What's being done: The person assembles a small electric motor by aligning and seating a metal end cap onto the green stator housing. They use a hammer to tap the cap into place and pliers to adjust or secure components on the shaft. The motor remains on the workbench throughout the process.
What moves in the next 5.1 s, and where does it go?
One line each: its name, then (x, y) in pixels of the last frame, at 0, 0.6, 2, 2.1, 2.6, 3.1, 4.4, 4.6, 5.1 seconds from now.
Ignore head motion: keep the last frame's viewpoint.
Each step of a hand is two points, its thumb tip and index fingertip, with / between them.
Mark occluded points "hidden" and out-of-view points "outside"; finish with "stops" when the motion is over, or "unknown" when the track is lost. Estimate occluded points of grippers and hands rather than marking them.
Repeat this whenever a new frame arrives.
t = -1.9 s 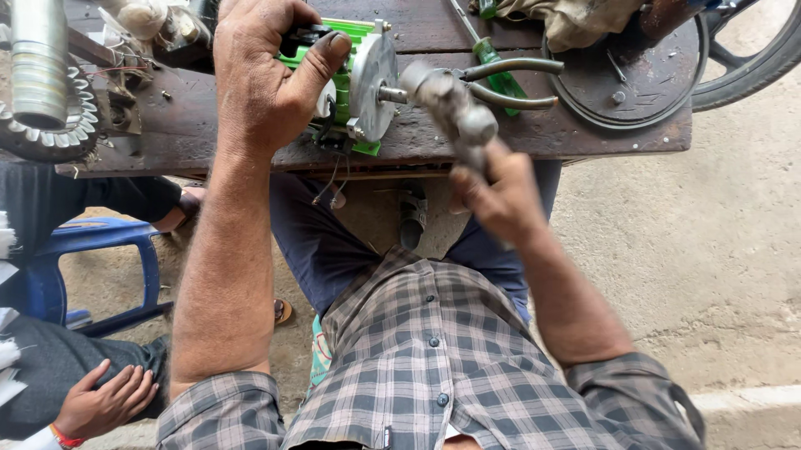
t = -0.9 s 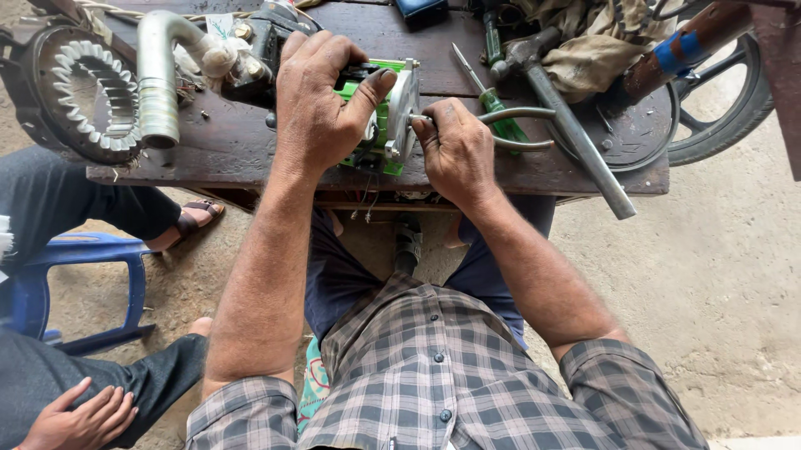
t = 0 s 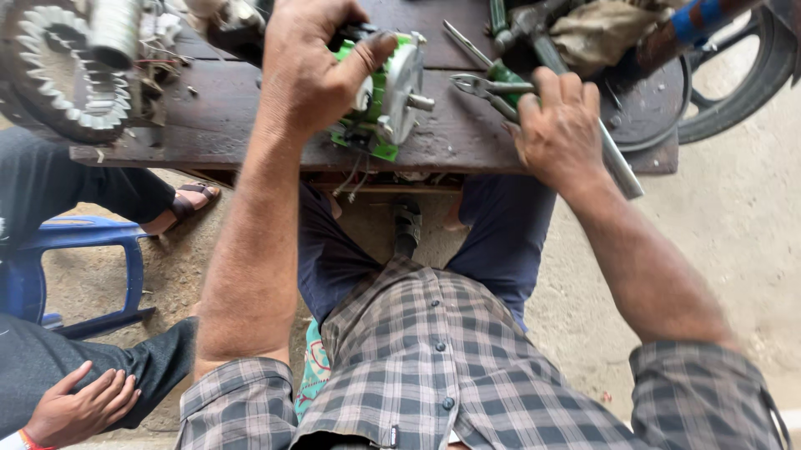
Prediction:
dark-handled pliers: (501, 95) (470, 129) (475, 130) (476, 130) (472, 133) (468, 124) (507, 60) (490, 48) (485, 38)
green electric motor: (373, 93) (371, 90) (374, 89) (374, 89) (375, 90) (363, 82) (363, 80) (361, 74) (360, 69)
left hand: (394, 41)/(363, 39) (398, 38)/(364, 40) (388, 48)/(359, 40) (387, 50)/(360, 40) (385, 52)/(357, 45) (385, 71)/(352, 67) (383, 58)/(354, 58) stops
right hand: (505, 128)/(528, 110) (502, 159)/(504, 130) (488, 172)/(503, 141) (485, 173)/(500, 141) (475, 181)/(492, 147) (480, 179)/(502, 150) (507, 139)/(521, 96) (512, 126)/(513, 77) (522, 76)/(524, 62)

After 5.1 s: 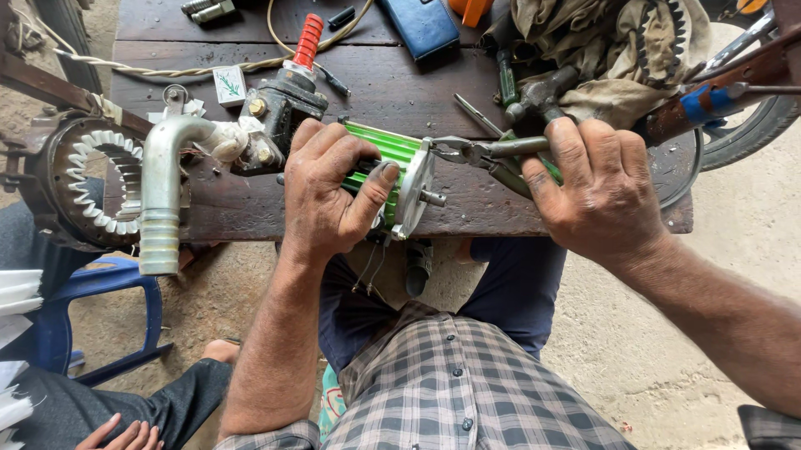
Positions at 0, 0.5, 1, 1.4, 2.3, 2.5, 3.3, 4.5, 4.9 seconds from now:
dark-handled pliers: (501, 157) (489, 150) (493, 213) (487, 248) (480, 237) (490, 248) (541, 190) stops
green electric motor: (380, 176) (381, 178) (389, 174) (387, 172) (388, 171) (388, 173) (388, 175) (388, 172) (380, 160)
twisted beige electrical cable: (200, 71) (200, 71) (200, 71) (200, 71) (200, 71) (200, 71) (200, 71) (200, 71) (232, 68)
left hand: (399, 169)/(376, 162) (399, 175)/(377, 164) (402, 150)/(381, 154) (407, 146)/(386, 149) (405, 155)/(385, 153) (402, 146)/(382, 149) (401, 142)/(380, 146) (403, 158)/(379, 122) (307, 289)/(288, 275)
right hand: (535, 167)/(537, 154) (522, 202)/(540, 171) (517, 247)/(526, 205) (514, 258)/(521, 229) (514, 276)/(535, 236) (513, 271)/(525, 236) (433, 181)/(443, 167) (420, 67)/(426, 57) (347, 46)/(320, 28)

